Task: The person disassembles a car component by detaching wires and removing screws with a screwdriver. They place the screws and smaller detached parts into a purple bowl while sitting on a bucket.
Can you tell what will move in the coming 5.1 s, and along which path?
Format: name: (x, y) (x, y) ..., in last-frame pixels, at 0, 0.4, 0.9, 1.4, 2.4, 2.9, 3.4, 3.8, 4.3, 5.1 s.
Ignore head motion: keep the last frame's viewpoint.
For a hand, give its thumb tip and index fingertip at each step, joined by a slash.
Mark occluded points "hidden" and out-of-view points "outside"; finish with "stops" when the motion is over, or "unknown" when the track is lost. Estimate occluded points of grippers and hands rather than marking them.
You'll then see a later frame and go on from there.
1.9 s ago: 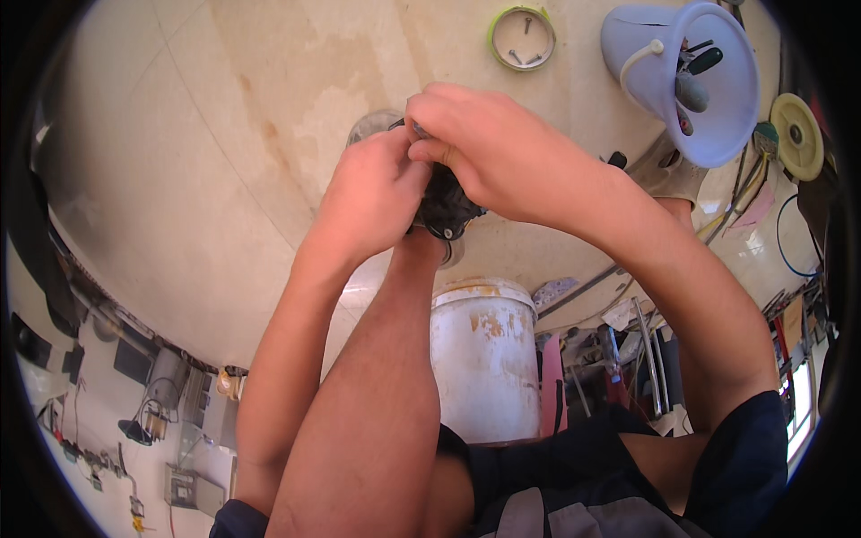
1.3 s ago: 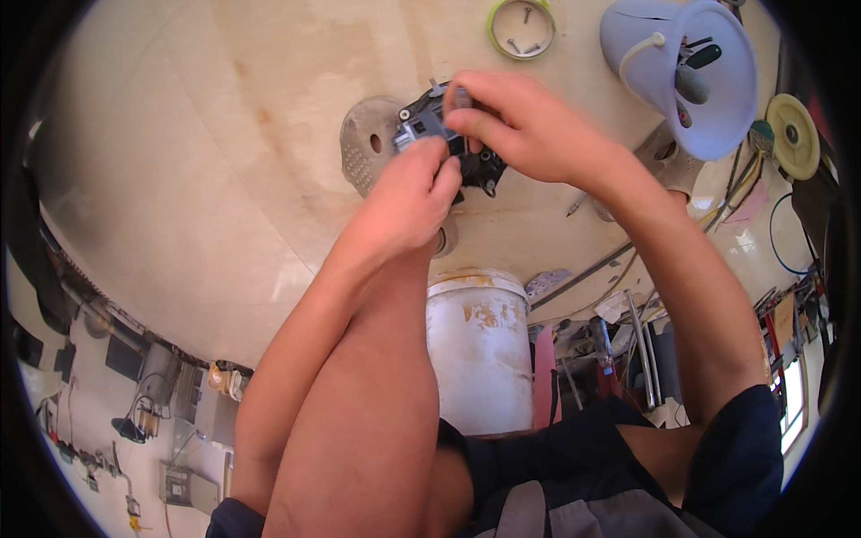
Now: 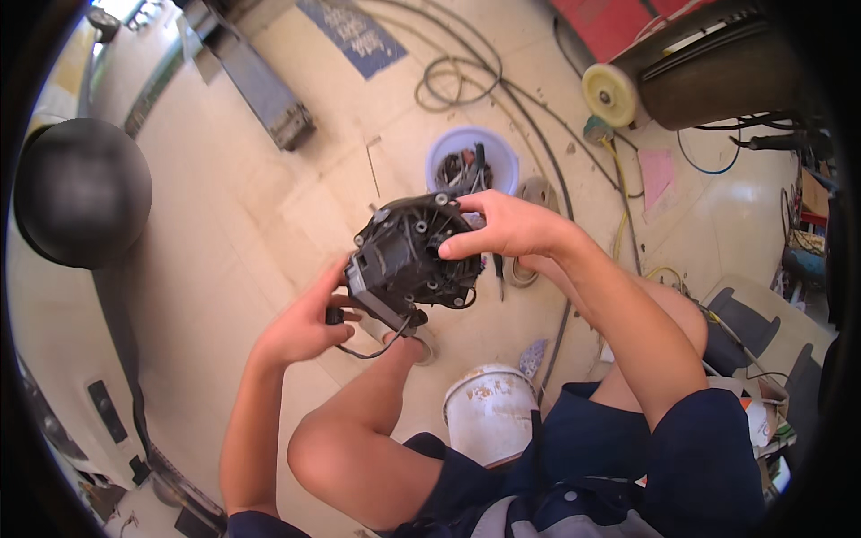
black car component with wires: (410, 260) (427, 257) (331, 221) (266, 207) (368, 169) (351, 176) (349, 167) (380, 155) (336, 240) (229, 294)
small metal hex key: hidden hidden (565, 57) (452, 181) hidden hidden hidden hidden hidden (471, 268)
left hand: (351, 333)/(355, 257) (247, 249)/(351, 226) (238, 259)/(279, 195) (241, 239)/(306, 147) (257, 212)/(327, 158) (247, 193)/(328, 165) (218, 226)/(289, 173) (234, 230)/(293, 162) (243, 235)/(298, 195) (197, 277)/(242, 233)
right hand: (443, 254)/(438, 234) (473, 213)/(490, 226) (529, 25)/(524, 64) (373, 267)/(384, 163) (403, 161)/(380, 126) (361, 148)/(353, 134) (419, 136)/(390, 131) (474, 134)/(435, 136) (353, 176)/(354, 219) (472, 255)/(466, 269)

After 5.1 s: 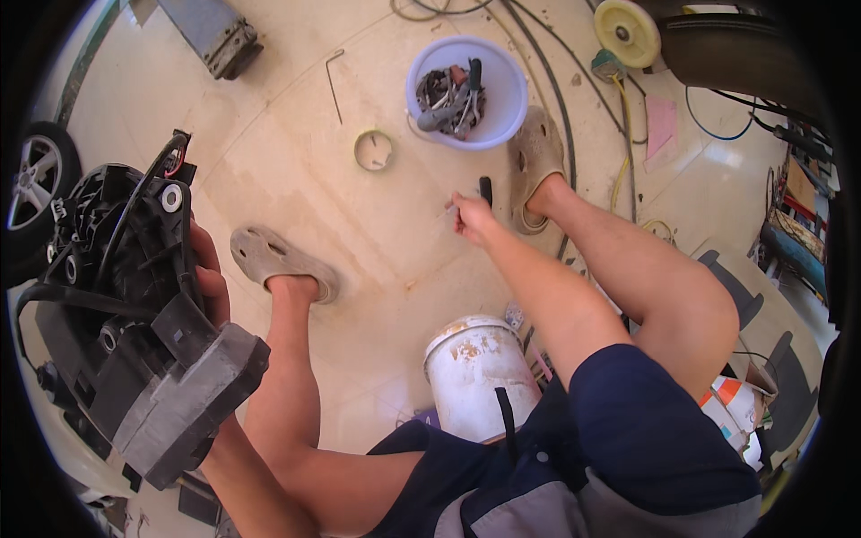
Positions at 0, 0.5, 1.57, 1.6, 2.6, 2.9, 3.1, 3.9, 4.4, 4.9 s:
black car component with wires: (134, 316) (157, 307) (185, 220) (188, 216) (161, 208) (143, 205) (157, 204) (154, 196) (146, 210) (205, 199)
small metal hex key: (451, 206) (437, 181) hidden hidden hidden hidden hidden hidden hidden hidden
left hand: (89, 306)/(138, 213) (148, 285)/(192, 230) (78, 261)/(104, 134) (81, 262)/(106, 139) (67, 279)/(102, 142) (51, 301)/(77, 150) (47, 299)/(78, 142) (51, 285)/(76, 140) (49, 295)/(78, 135) (80, 279)/(114, 123)
right hand: (453, 191)/(446, 207) (471, 198)/(490, 186) unknown

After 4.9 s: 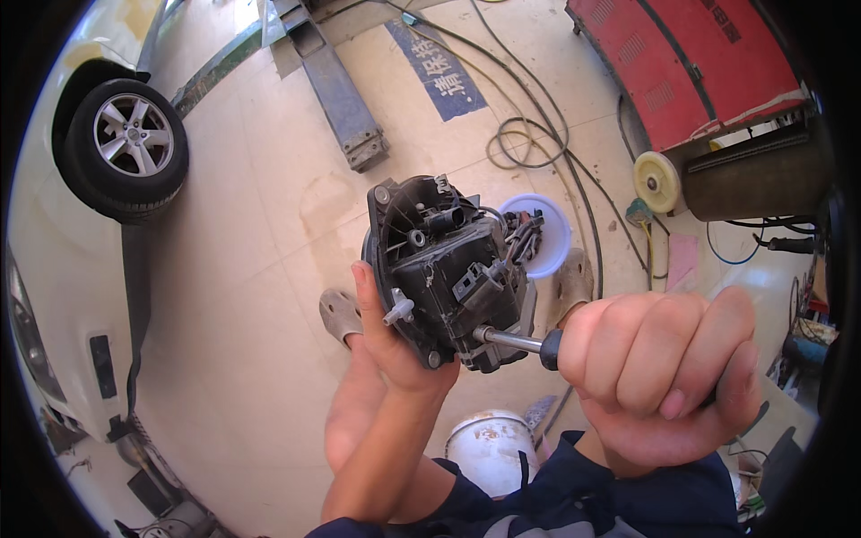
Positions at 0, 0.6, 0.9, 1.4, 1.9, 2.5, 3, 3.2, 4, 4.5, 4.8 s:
black car component with wires: (447, 272) (459, 283) (461, 282) (472, 282) (472, 290) (393, 260) (414, 261) (441, 264) (494, 261) (495, 251) (502, 259)
black-handled socket screwdriver: (565, 352) (559, 360) (550, 368) (560, 361) (542, 368) (553, 269) (556, 279) (575, 237) (618, 226) (640, 246) (641, 258)
left hand: (343, 270)/(403, 221) (359, 260)/(428, 221) (366, 258)/(432, 222) (376, 253)/(449, 217) (388, 256)/(459, 227) (313, 254)/(367, 206) (342, 225)/(407, 203) (374, 219)/(416, 206) (412, 230)/(458, 206) (403, 231)/(462, 198) (437, 231)/(483, 202)
right hand: (763, 342)/(679, 396) (759, 388)/(674, 414) (738, 434)/(648, 446) (769, 404)/(669, 434) (754, 402)/(658, 435) (590, 216)/(607, 239) (594, 236)/(611, 240) (627, 170)/(625, 189) (710, 134)/(711, 206) (750, 154)/(741, 233) (747, 153)/(742, 234)

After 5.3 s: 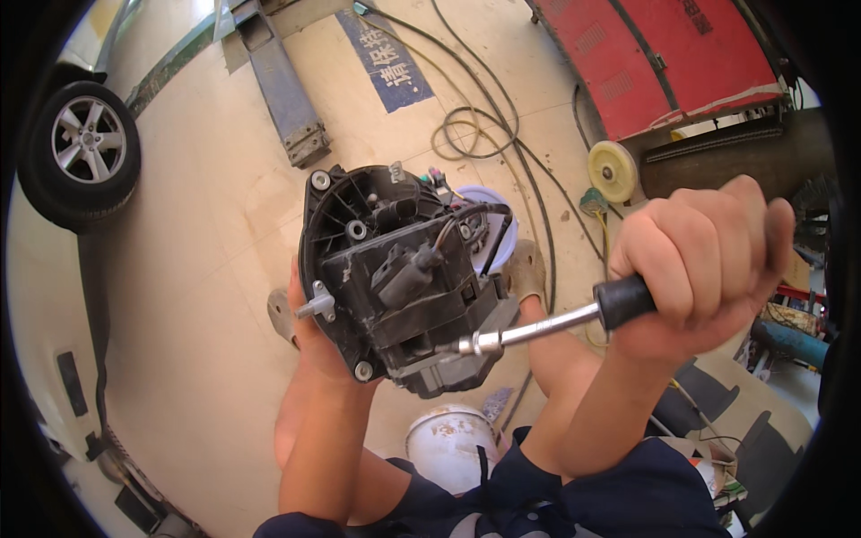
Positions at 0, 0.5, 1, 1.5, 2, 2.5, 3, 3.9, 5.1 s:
black car component with wires: hidden hidden hidden hidden hidden (377, 288) (355, 275) (328, 265) (322, 261)
black-handled socket screwdriver: (616, 304) (562, 401) (533, 434) (472, 410) (493, 396) (462, 384) (496, 322) (497, 239) (482, 247)
right hand: (781, 196)/(747, 281) (745, 458)/(719, 432) unknown

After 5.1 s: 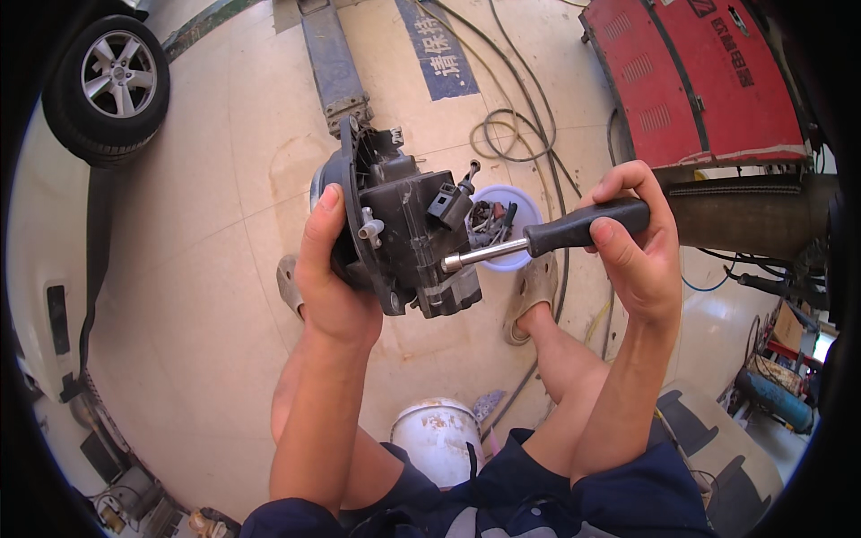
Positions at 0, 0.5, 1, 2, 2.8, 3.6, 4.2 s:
black car component with wires: (396, 222) (384, 216) (384, 221) (383, 219) (388, 225) (386, 245) (403, 259)
black-handled socket screwdriver: (552, 237) (542, 227) (538, 239) (538, 223) (543, 218) (535, 210) (553, 222)
left hand: (319, 191)/(383, 165) (298, 189)/(349, 161) (297, 190)/(349, 162) (302, 178)/(354, 159) (303, 177)/(361, 158) (287, 203)/(341, 170) (323, 229)/(374, 193)
right hand: (609, 195)/(602, 198) (604, 188)/(593, 190) (596, 200)/(581, 210) (600, 169)/(590, 191) (604, 171)/(589, 135) (587, 154)/(582, 175) (600, 176)/(589, 199)

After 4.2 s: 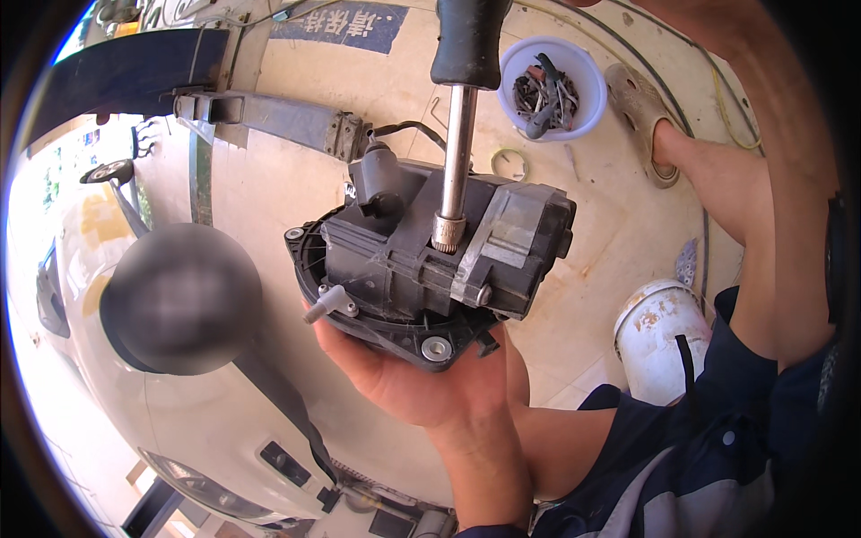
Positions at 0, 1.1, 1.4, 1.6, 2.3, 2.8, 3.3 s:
black car component with wires: (424, 256) (397, 233) (389, 234) (389, 229) (390, 230) (400, 210) (374, 220)
black-handled socket screwdriver: (465, 70) (530, 68) (546, 70) (543, 75) (529, 73) (532, 49) (509, 93)
left hand: (306, 320)/(344, 224) (312, 284)/(335, 205) (311, 268)/(337, 200) (307, 263)/(336, 196) (308, 263)/(335, 186) (300, 285)/(384, 150) (307, 259)/(355, 145)

